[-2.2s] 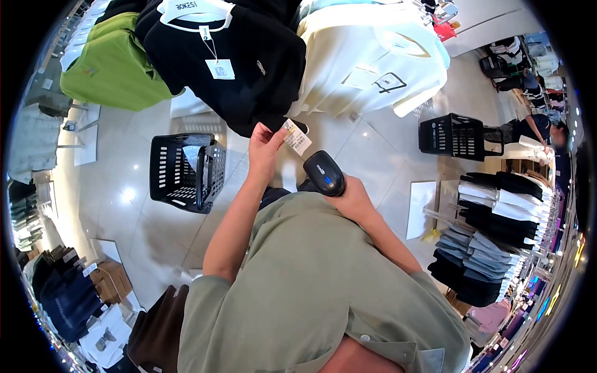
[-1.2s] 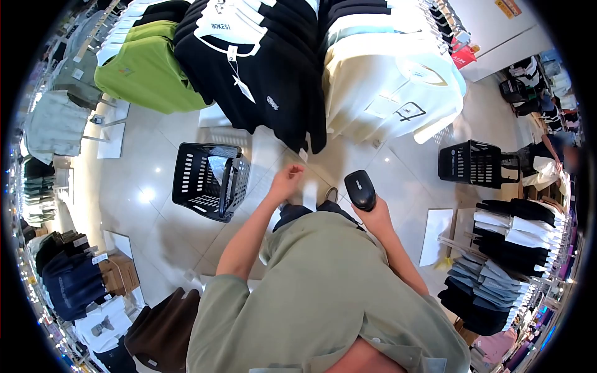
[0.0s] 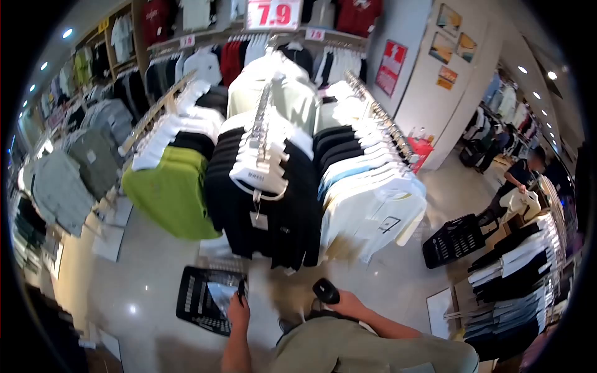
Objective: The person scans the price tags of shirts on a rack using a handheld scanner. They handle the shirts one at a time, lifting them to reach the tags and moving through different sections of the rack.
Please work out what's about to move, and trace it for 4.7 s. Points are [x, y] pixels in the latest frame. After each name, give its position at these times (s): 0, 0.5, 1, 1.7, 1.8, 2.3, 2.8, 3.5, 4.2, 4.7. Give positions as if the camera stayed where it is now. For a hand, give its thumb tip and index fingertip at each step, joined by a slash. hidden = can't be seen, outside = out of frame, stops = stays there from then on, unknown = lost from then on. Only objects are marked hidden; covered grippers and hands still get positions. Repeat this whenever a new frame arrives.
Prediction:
black handheld barcode scanner: [326, 291] [324, 274] [320, 264] [304, 276] [305, 273] [296, 251] [277, 234] [305, 239] [278, 238] [321, 238]
black T-shirt with white collar: [261, 224] [261, 224] [267, 230] [265, 225] [265, 225] [263, 223] [262, 215] [262, 215] [262, 215] [267, 211]
left hand: [244, 298]/[237, 292] [228, 296]/[220, 292] [230, 232]/[212, 224] [215, 203]/[210, 195] [214, 207]/[209, 199] [220, 205]/[212, 187] [253, 248]/[249, 235] [229, 218]/[231, 207] [260, 244]/[265, 232] [252, 187]/[249, 166]
right hand: [327, 306]/[330, 296] [327, 287]/[328, 279] [322, 277]/[322, 268] [298, 289]/[304, 282] [298, 285]/[303, 277] [291, 263]/[295, 258] [278, 253]/[281, 230] [299, 255]/[303, 244] [279, 256]/[283, 239] [314, 253]/[318, 238]

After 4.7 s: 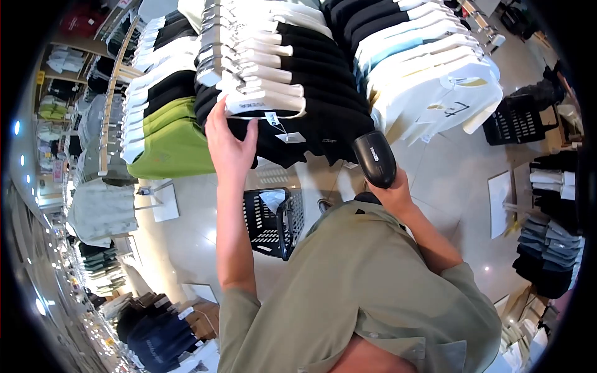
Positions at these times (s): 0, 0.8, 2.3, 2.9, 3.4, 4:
black handheld barcode scanner: [375, 159] [384, 156] [372, 116] [370, 105] [423, 96] [414, 86]
black T-shirt with white collar: [289, 138] [287, 148] [280, 150] [277, 155] [276, 149] [288, 137]
black T-shirt on white hanger: [308, 96] [308, 96] [300, 130] [296, 136] [296, 128] [315, 107]
black T-shirt on white hanger: [306, 81] [306, 81] [306, 81] [306, 81] [371, 100] [370, 102]
left hand: [251, 123]/[230, 100] [254, 119]/[222, 86] [229, 116]/[228, 96] [230, 118]/[234, 102] [229, 111]/[233, 91] [260, 143]/[259, 135]
right hand: [369, 183]/[371, 160] [378, 178]/[379, 151] [364, 135]/[373, 116] [361, 119]/[370, 101] [403, 109]/[418, 92] [399, 108]/[408, 88]

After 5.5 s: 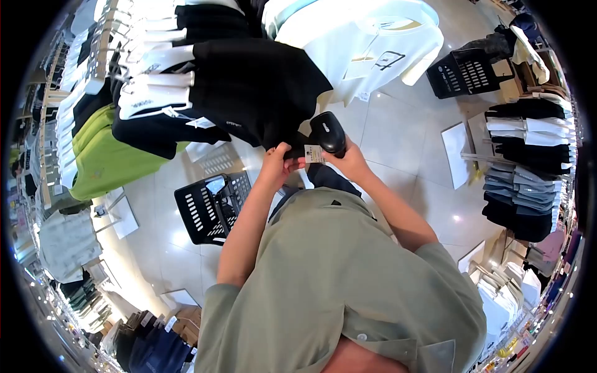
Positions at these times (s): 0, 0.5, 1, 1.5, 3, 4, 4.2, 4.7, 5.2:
black handheld barcode scanner: [328, 134] [317, 143] [322, 142] [337, 177] [332, 130] [340, 130] [350, 132] [315, 124] [332, 120]
black T-shirt on white hanger: [266, 82] [259, 86] [259, 83] [260, 78] [187, 62] [208, 88] stops
black T-shirt on white hanger: [207, 40] [207, 40] [207, 40] [207, 40] [207, 40] [195, 101] [201, 93] [229, 80] [239, 84]
left hand: [288, 144]/[291, 153] [296, 158]/[296, 163] [298, 158]/[292, 160] [291, 147]/[284, 147] [245, 71]/[233, 61] [243, 115]/[235, 103] [256, 107]/[249, 96] [273, 104]/[285, 110] [306, 144]/[299, 141]
right hand: [323, 154]/[328, 133] [310, 168]/[314, 152] [314, 164]/[321, 154] [339, 196]/[341, 180] [328, 153]/[328, 138] [338, 149]/[338, 130] [347, 151]/[347, 134] [307, 142]/[315, 122] [322, 140]/[322, 131]

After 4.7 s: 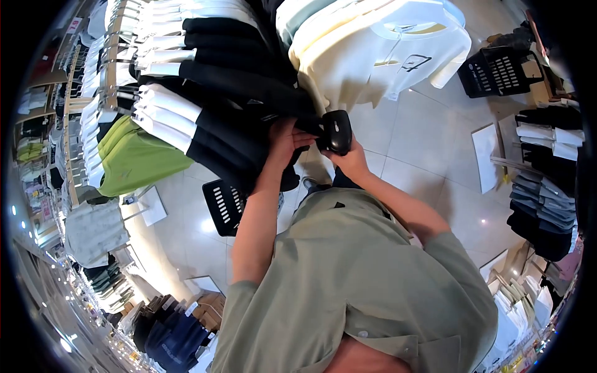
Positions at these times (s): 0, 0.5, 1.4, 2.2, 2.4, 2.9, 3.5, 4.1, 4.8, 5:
black handheld barcode scanner: [336, 132] [352, 130] [355, 145] [358, 171] [356, 175] [359, 171] [365, 160] [349, 149] [351, 143] [358, 143]
black T-shirt on white hanger: [247, 89] [257, 95] [269, 84] [270, 80] [271, 79] [272, 79] [246, 75] [243, 113] [218, 96] [218, 96]
black T-shirt on white hanger: [231, 60] [231, 60] [231, 60] [231, 60] [231, 60] [231, 60] [231, 60] [231, 60] [224, 82] [227, 81]
left hand: [293, 113]/[305, 118] [326, 153]/[320, 149] [328, 139]/[329, 145] [324, 130]/[320, 132] [325, 129]/[322, 132] [324, 130]/[319, 132] [277, 112]/[287, 103] [251, 96]/[239, 99] [270, 100]/[253, 96] [274, 92]/[261, 86]
right hand: [328, 150]/[336, 130] [341, 151]/[343, 141] [344, 166]/[351, 150] [356, 193]/[360, 171] [355, 198]/[359, 174] [355, 192]/[361, 172] [360, 181]/[365, 160] [348, 171]/[351, 151] [352, 161]/[354, 145] [359, 164]/[361, 147]

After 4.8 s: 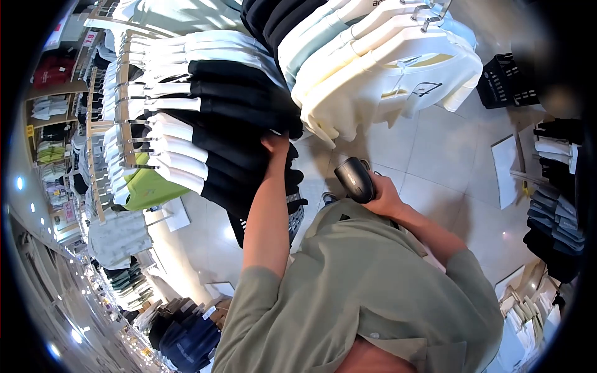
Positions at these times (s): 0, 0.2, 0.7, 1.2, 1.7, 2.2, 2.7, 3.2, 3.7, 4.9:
black handheld barcode scanner: [355, 180] [362, 180] [378, 185] [358, 170] [342, 168] [337, 157] [339, 152] [351, 207] [350, 208] [354, 174]
black T-shirt on white hanger: [238, 112] [241, 111] [245, 117] [257, 119] [263, 133] [261, 137] [261, 132] [259, 115] [261, 117] [217, 115]
left hand: [284, 127]/[268, 123] [288, 119]/[275, 113] [287, 122]/[278, 118] [295, 150]/[293, 147] [301, 164]/[304, 165] [332, 199]/[333, 187] [338, 193]/[337, 187] [306, 163]/[309, 156] [307, 164]/[307, 155] [271, 129]/[256, 107]
right hand: [355, 199]/[359, 182] [362, 201]/[366, 184] [371, 205]/[378, 189] [355, 187]/[359, 171] [336, 184]/[343, 169] [327, 179]/[331, 173] [328, 176]/[332, 168] [349, 227]/[353, 208] [350, 229]/[353, 208] [353, 193]/[353, 174]

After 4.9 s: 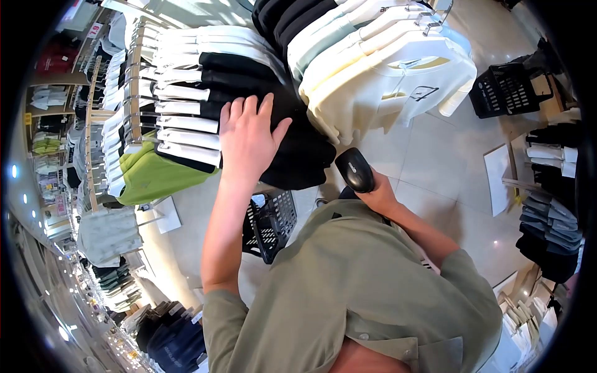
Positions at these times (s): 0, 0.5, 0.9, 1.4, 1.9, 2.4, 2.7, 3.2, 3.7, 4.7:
black handheld barcode scanner: [355, 170] [345, 168] [348, 166] [326, 135] [336, 104] [331, 125] [357, 153] [348, 171] [347, 170] [355, 175]
black T-shirt on white hanger: [238, 93] [227, 103] [229, 109] stops
black T-shirt on white hanger: [244, 79] [244, 79] [254, 84] [252, 109] [266, 113] [278, 110] [285, 108] [278, 111] stops
left hand: [282, 118]/[269, 96] [278, 111]/[260, 120] [270, 99]/[256, 115] [268, 119]/[256, 140] [300, 164]/[290, 162] [326, 164]/[317, 154] [313, 159]/[307, 151] [311, 158]/[309, 151] [324, 178]/[320, 171] [330, 174]/[324, 174]
right hand: [354, 189]/[354, 170] [347, 185]/[347, 168] [349, 184]/[349, 165] [314, 153]/[319, 130] [327, 133]/[325, 118] [322, 152]/[323, 144] [346, 175]/[351, 158] [339, 192]/[344, 188] [339, 190]/[344, 173] [348, 193]/[352, 179]

